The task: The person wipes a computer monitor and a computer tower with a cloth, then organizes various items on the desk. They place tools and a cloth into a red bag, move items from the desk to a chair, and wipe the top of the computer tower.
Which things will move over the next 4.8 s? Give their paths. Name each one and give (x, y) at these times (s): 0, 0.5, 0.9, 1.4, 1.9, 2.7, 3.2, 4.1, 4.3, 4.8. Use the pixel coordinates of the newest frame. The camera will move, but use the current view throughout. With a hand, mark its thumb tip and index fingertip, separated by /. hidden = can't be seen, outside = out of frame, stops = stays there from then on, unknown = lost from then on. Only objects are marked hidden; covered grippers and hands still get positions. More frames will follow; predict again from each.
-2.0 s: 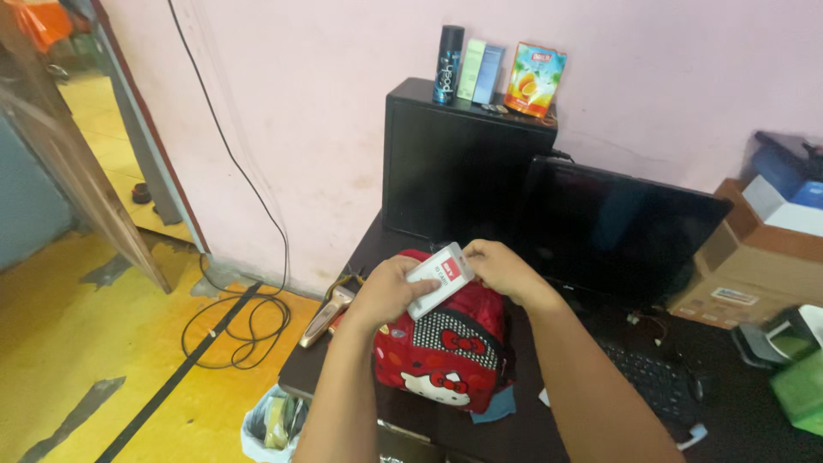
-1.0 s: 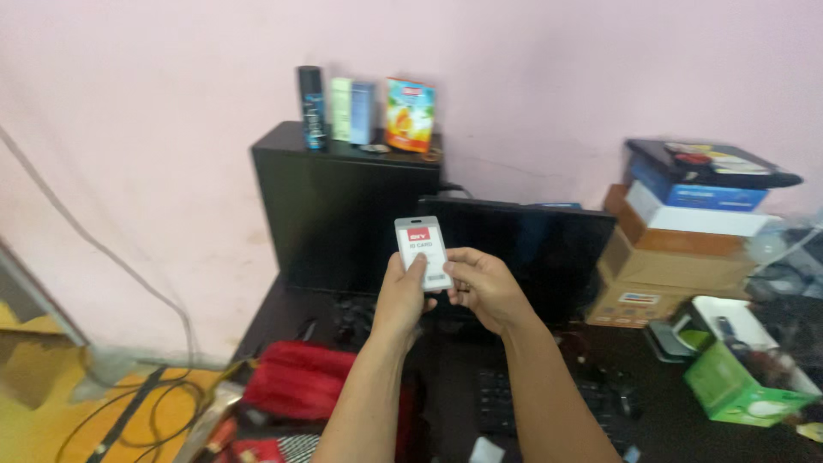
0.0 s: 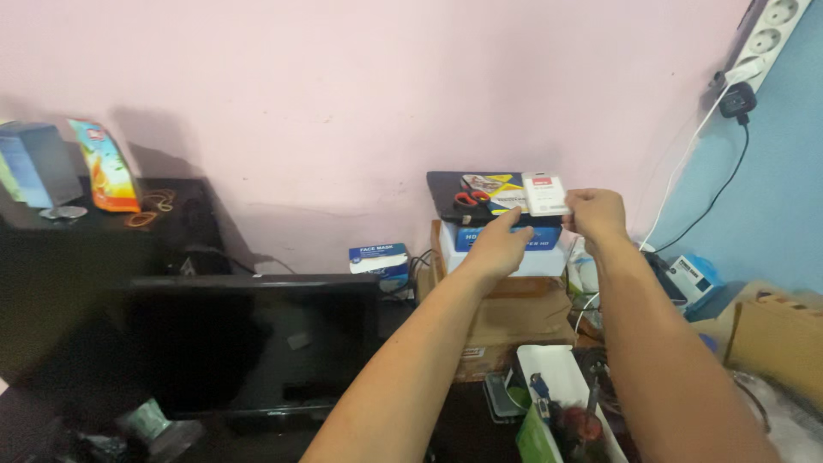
left hand: (530, 232)/(520, 213) (546, 237)/(534, 214) (445, 240)/(431, 210) (75, 418)/(89, 382) outside outside outside outside outside outside
right hand: (568, 197)/(565, 198) (577, 199)/(583, 201) (432, 191)/(430, 194) (45, 391)/(37, 393) outside outside outside outside outside outside

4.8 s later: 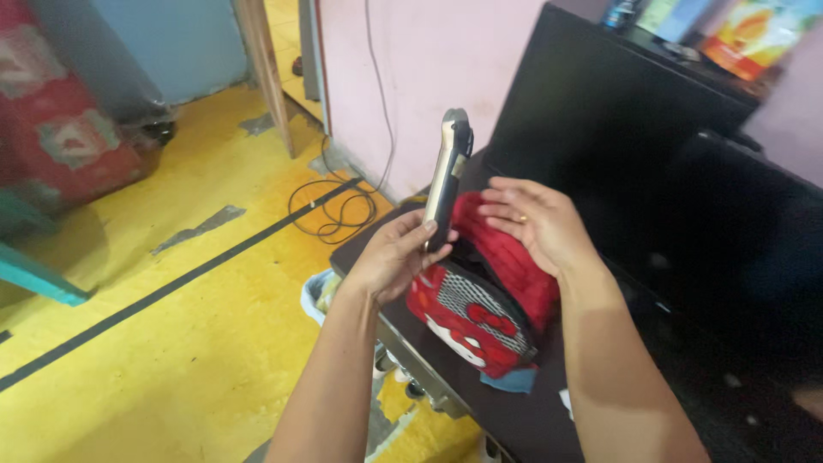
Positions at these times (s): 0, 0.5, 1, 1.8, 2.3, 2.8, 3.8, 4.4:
gold and black hair clipper: (446, 177) (574, 310) (553, 325) (589, 267) (634, 246) (606, 270) (549, 189) (596, 230)
blue cloth: (512, 379) (517, 384) (533, 373) (696, 267) outside outside outside (791, 386)
left hand: (433, 224)/(444, 215) (559, 355)/(572, 305) (528, 320)/(550, 340) (609, 285)/(598, 255) (627, 293)/(619, 217) (615, 261)/(604, 215) (557, 180)/(552, 159) (599, 207)/(580, 182)
right hand: (512, 193)/(496, 186) (514, 332)/(520, 314) (521, 323)/(518, 321) (641, 223)/(630, 212) (705, 206)/(673, 186) (646, 217)/(653, 192) (572, 246)/(616, 177) (668, 295)/(646, 273)

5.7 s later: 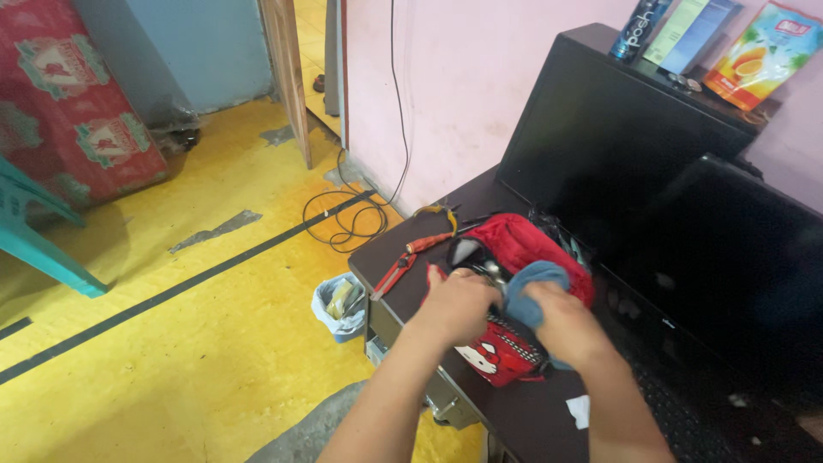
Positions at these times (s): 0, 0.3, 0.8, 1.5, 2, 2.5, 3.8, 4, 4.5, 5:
blue cloth: (534, 293) (528, 240) (455, 228) (534, 223) (570, 322) (521, 324) (475, 238) (472, 237) (464, 235) (494, 227)
red utility knife: (392, 274) (392, 274) (406, 272) (409, 210) (548, 248) (491, 256) hidden hidden hidden hidden
yellow-handled pliers: (442, 211) (442, 211) (442, 211) (442, 211) (442, 211) (442, 211) (442, 211) (451, 212) (446, 195) (486, 110)
left hand: (475, 319)/(495, 312) (471, 252)/(481, 241) (402, 280)/(394, 273) (408, 223)/(398, 221) (518, 255)/(519, 245) (455, 272)/(463, 242) (435, 222)/(432, 210) (433, 230)/(429, 226) (426, 218)/(425, 213) (440, 153)/(437, 137)
right hand: (542, 315)/(523, 289) (520, 232)/(543, 206) (459, 216)/(470, 205) (567, 193)/(562, 191) (558, 264)/(551, 239) (513, 263)/(521, 258) (473, 192)/(485, 203) (470, 195)/(481, 208) (469, 204)/(473, 203) (505, 188)/(502, 167)

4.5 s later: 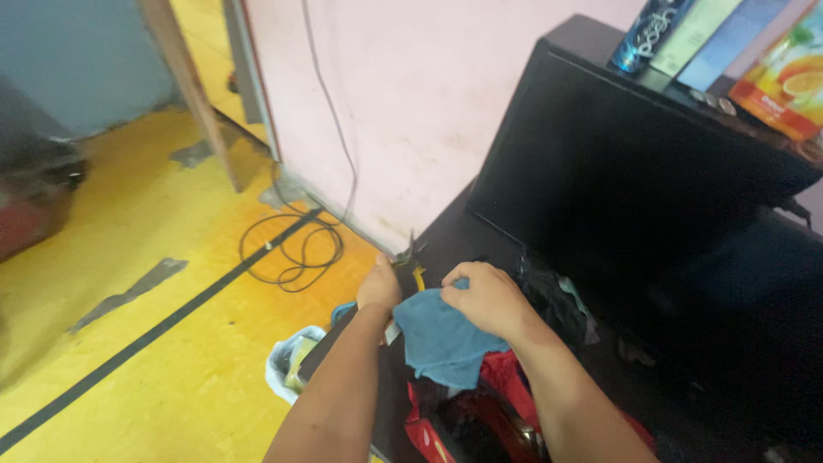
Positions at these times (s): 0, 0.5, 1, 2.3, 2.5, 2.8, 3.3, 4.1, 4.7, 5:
red Hello Kitty backpack: (482, 412) (482, 412) (482, 412) (499, 456) (493, 457) (481, 453) (509, 458) stops
blue cloth: (444, 337) (491, 352) outside outside outside outside (514, 400) (516, 351) (534, 272) (610, 258)
yellow-handled pliers: (410, 261) (456, 245) (632, 446) outside hidden hidden hidden hidden hidden hidden
orange-handled screwdriver: (393, 330) (393, 330) (393, 330) (393, 330) (400, 325) (411, 318) (427, 306) (428, 282) (588, 285) (605, 403)
left hand: (387, 275)/(384, 267) (399, 268)/(390, 241) (540, 403)/(532, 360) (500, 395)/(489, 375) (472, 384)/(468, 368) (422, 343)/(426, 330) (416, 291)/(400, 281) (415, 310)/(409, 300) (555, 370)/(519, 350) outside/(558, 437)
right hand: (445, 294)/(448, 283) (504, 303)/(490, 255) (596, 448)/(555, 391) (526, 458)/(524, 433) (528, 457)/(524, 440) outside/(549, 445) (469, 339)/(486, 328) (536, 273)/(518, 292) (549, 256)/(570, 223) (684, 194)/(652, 175)

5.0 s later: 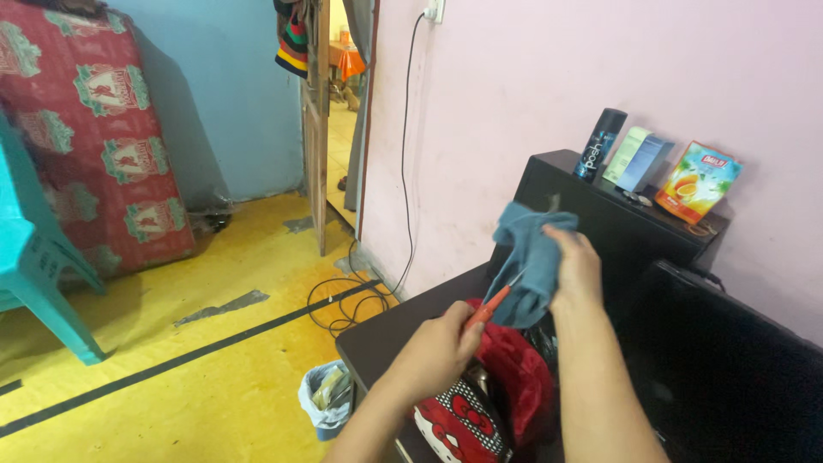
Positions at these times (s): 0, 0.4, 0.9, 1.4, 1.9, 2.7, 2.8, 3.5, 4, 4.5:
red Hello Kitty backpack: (486, 399) (486, 399) (486, 399) (486, 399) (486, 399) (486, 399) (486, 399) (486, 399) (471, 378) (467, 375)
blue cloth: (530, 260) (490, 260) (500, 320) (531, 361) (551, 359) (559, 385) (563, 386) (548, 387) outside outside
orange-handled screwdriver: (495, 300) (500, 208) (472, 236) (435, 254) (478, 332) (435, 339) (431, 344) (447, 365) (433, 355) (433, 355)
left hand: (482, 320)/(474, 321) (489, 264)/(493, 249) (481, 225)/(493, 228) (421, 220)/(427, 221) (477, 334)/(479, 325) (483, 385)/(483, 374) (485, 396)/(475, 380) (486, 423)/(482, 405) (490, 409)/(516, 397) (472, 415)/(504, 393)
right hand: (558, 224)/(553, 220) (503, 260)/(503, 236) (501, 275)/(489, 282) (529, 340)/(525, 319) (575, 308)/(551, 315) (576, 324)/(573, 341) (582, 326)/(577, 344) (567, 331)/(562, 345) (509, 408)/(504, 410) (479, 445)/(484, 450)

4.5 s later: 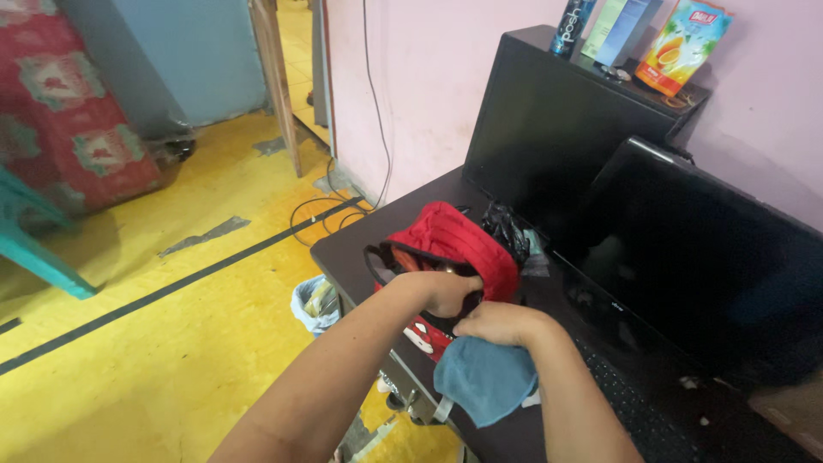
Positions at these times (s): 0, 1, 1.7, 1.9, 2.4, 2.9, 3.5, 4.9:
red Hello Kitty backpack: (444, 277) (440, 301) (440, 301) (440, 301) (440, 301) (440, 301) (439, 291) (446, 274)
blue cloth: (486, 377) (527, 196) (466, 206) (465, 211) (470, 236) (550, 360) (535, 354) (535, 354)
black plastic bag: (505, 231) (505, 231) (438, 244) (433, 243) (438, 211) (507, 289) (528, 255) (528, 255)
left hand: (449, 310)/(479, 289) (461, 193)/(462, 187) (419, 276)/(423, 266) (433, 277)/(437, 271) (443, 280)/(461, 281) (442, 248)/(452, 238) (472, 253)/(471, 236) (470, 310)/(469, 284)
right hand: (457, 334)/(462, 339) (556, 152)/(544, 168) (477, 210)/(488, 218) (476, 214)/(491, 222) (478, 263)/(471, 228) (522, 351)/(523, 342) (486, 348)/(491, 352) (488, 281)/(492, 280)

